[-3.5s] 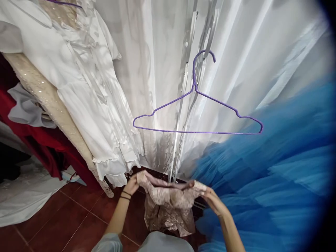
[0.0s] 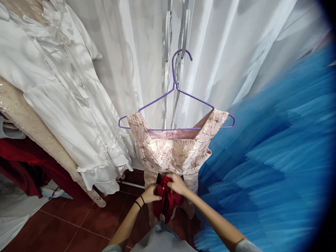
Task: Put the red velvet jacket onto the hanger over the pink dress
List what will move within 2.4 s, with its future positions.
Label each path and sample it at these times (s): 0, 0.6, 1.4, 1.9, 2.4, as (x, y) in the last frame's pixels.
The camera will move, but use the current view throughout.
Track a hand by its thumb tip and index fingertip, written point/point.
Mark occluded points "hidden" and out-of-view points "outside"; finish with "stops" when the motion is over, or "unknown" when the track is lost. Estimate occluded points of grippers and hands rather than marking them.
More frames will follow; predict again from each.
red velvet jacket: (167, 198) (167, 172) (62, 199) (107, 135) (148, 157)
left hand: (167, 197)/(164, 192) (109, 157)/(103, 155) unknown
right hand: (170, 183)/(168, 183) (221, 145)/(219, 148) (95, 130)/(92, 133) (127, 86)/(133, 82) (142, 91)/(154, 93)

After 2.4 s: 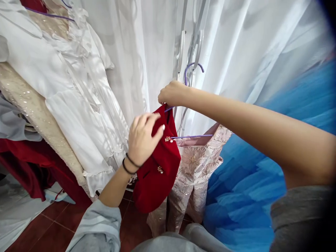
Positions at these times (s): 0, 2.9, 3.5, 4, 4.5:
pink brocade dress: (193, 172) (193, 182) (191, 182) (185, 190) (178, 200)
red velvet jacket: (158, 165) (153, 145) (168, 139) (176, 137) (180, 142)
purple wire hanger: (186, 115) (186, 114) (183, 112) (184, 108) (186, 102)
left hand: (163, 125)/(161, 119) (226, 137)/(215, 138) (219, 129)/(215, 131) unknown
right hand: (153, 99)/(164, 101) (214, 142)/(213, 140) (252, 118)/(243, 119) (236, 161)/(224, 152) unknown

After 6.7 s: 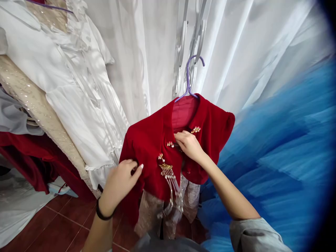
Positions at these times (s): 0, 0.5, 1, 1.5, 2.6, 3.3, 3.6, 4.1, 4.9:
red velvet jacket: (173, 147) (184, 138) (180, 148) (180, 143) (189, 143) (180, 142) (178, 139) (183, 139) (185, 141)
left hand: (141, 165)/(135, 173) (158, 113)/(155, 113) (173, 103)/(169, 106) (176, 100)/(171, 106) (193, 119)/(195, 112) (175, 133)/(169, 134) (175, 130)/(169, 132) (174, 130)/(169, 131) (174, 133)/(171, 132)
right hand: (175, 138)/(171, 142) (165, 137)/(162, 139) (189, 132)/(190, 145) (214, 118)/(209, 128) (156, 148)/(161, 137) (218, 175)/(210, 175) (204, 181)/(201, 184) (162, 194)/(162, 186) (151, 195)/(150, 194)

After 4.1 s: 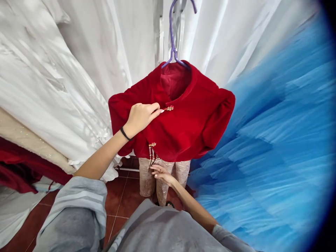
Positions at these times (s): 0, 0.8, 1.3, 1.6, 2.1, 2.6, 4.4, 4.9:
pink brocade dress: (164, 178) (164, 178) (164, 178) (164, 178) (164, 178) (164, 178) (164, 178) (168, 151)
left hand: (161, 110)/(156, 112) (161, 113)/(157, 112) (166, 96)/(167, 97) (156, 66)/(154, 70) (155, 79)/(148, 86) (174, 71)/(169, 72) unknown
right hand: (155, 174)/(155, 167) (143, 178)/(142, 177) (177, 102)/(174, 101) (185, 68)/(182, 70) (190, 71)/(186, 78) (177, 74)/(171, 76) unknown

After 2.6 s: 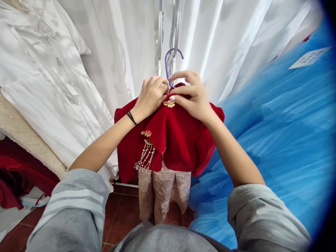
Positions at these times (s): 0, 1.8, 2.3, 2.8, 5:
pink brocade dress: (164, 186) (164, 186) (165, 161) (165, 162) (155, 191)
red velvet jacket: (168, 133) hidden hidden (167, 224) hidden

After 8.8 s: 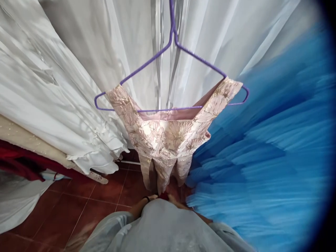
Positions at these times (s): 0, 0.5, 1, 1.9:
red velvet jacket: hidden (174, 184) (176, 173) (22, 156)

